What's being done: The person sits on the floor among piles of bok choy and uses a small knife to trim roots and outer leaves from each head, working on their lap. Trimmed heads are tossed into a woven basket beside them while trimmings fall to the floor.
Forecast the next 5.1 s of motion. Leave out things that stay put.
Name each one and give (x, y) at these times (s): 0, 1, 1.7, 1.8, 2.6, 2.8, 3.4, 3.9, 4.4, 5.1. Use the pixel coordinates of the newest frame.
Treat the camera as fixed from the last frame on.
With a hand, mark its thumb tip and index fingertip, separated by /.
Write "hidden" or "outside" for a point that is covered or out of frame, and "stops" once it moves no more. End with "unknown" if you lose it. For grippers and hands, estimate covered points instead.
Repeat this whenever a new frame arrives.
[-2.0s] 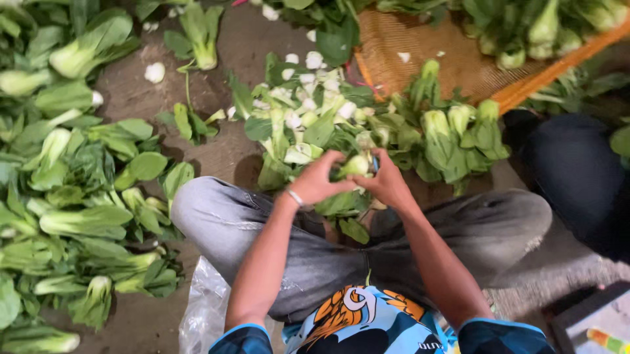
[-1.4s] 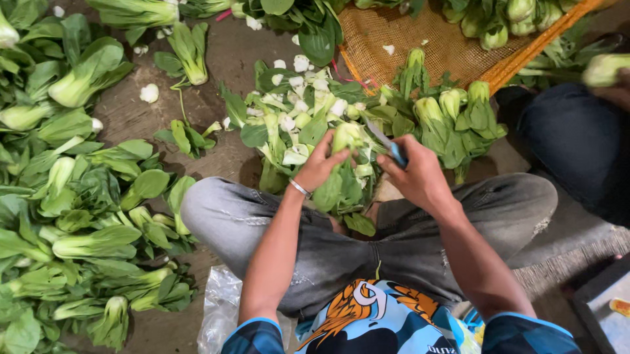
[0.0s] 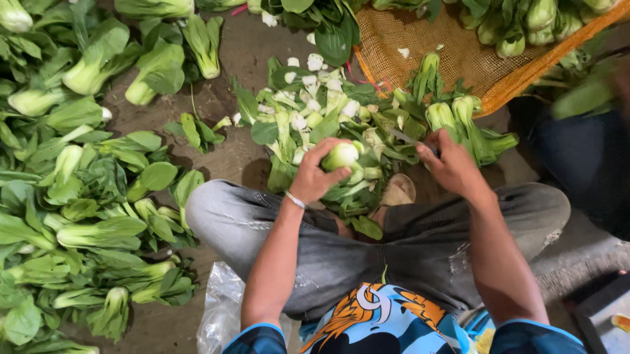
small knife with blue handle: (413, 142) (421, 116) (375, 137) (372, 141) (355, 121) (319, 153) (418, 197) (386, 181) (380, 178) (431, 155)
bok choy head: (342, 162) (347, 162) (349, 140) (354, 141) (100, 234) (115, 223) (53, 247) stops
bok choy head: hidden hidden hidden hidden hidden hidden (345, 159) (357, 155) (371, 166) (375, 183)
left hand: (354, 174)/(350, 148) (342, 146)/(335, 137) (355, 155)/(338, 129) (359, 156)/(341, 127) (366, 155)/(364, 133) (375, 167)/(372, 157) (349, 166)/(348, 150) (378, 176)/(359, 142) (379, 183)/(365, 148) (379, 196)/(381, 154)
right hand: (413, 149)/(423, 138) (388, 120)/(398, 115) (352, 152)/(357, 131) (351, 158)/(357, 130) (355, 146)/(350, 106) (297, 179)/(300, 119) (411, 202)/(412, 192) (405, 195)/(403, 175) (397, 191)/(398, 171) (431, 171)/(430, 159)

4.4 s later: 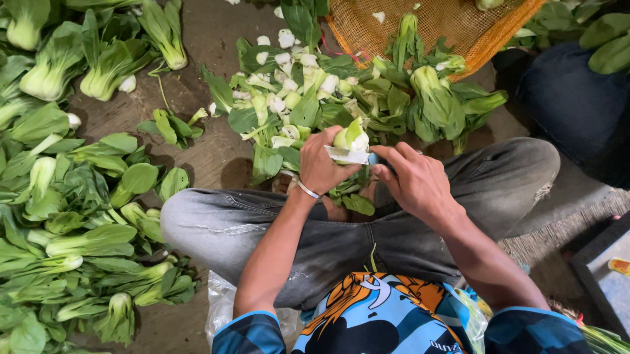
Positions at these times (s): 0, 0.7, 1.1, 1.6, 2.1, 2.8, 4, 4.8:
small knife with blue handle: (356, 157) (409, 127) (377, 153) (450, 119) (429, 121) (418, 141) (418, 130) (399, 121)
bok choy head: (349, 146) (354, 162) (356, 156) (390, 149) (387, 182) (388, 173) (375, 170) (355, 155)
left hand: (360, 161)/(341, 128) (361, 174)/(356, 132) (362, 173)/(364, 134) (407, 184)/(383, 157) (389, 150)/(377, 131) (402, 172)/(383, 116) (396, 174)/(375, 149) (361, 166)/(360, 161)
right hand: (373, 168)/(374, 149) (410, 144)/(408, 132) (355, 174)/(367, 143) (428, 162)/(408, 130) (424, 144)/(398, 137) (405, 156)/(391, 145) (432, 138)/(430, 137) (386, 128)/(381, 130)

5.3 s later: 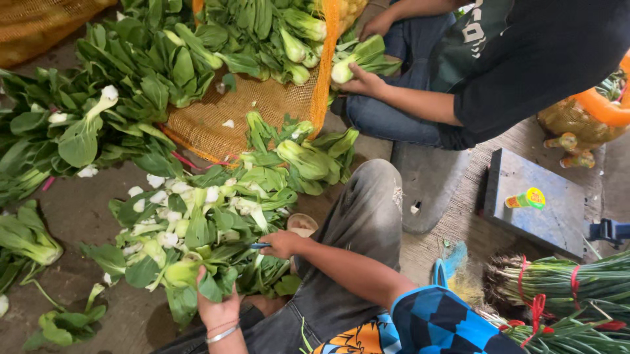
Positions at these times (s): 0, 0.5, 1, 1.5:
small knife with blue handle: (258, 246) (218, 264) (272, 229) (268, 221)
bok choy head: (197, 276) (172, 291) (173, 287) (182, 292)
left hand: (201, 270)/(206, 260) (183, 282)/(187, 276) stops
right hand: (254, 255)/(257, 247) (227, 274)/(245, 259) (277, 233)/(288, 221) (282, 221)/(290, 221)

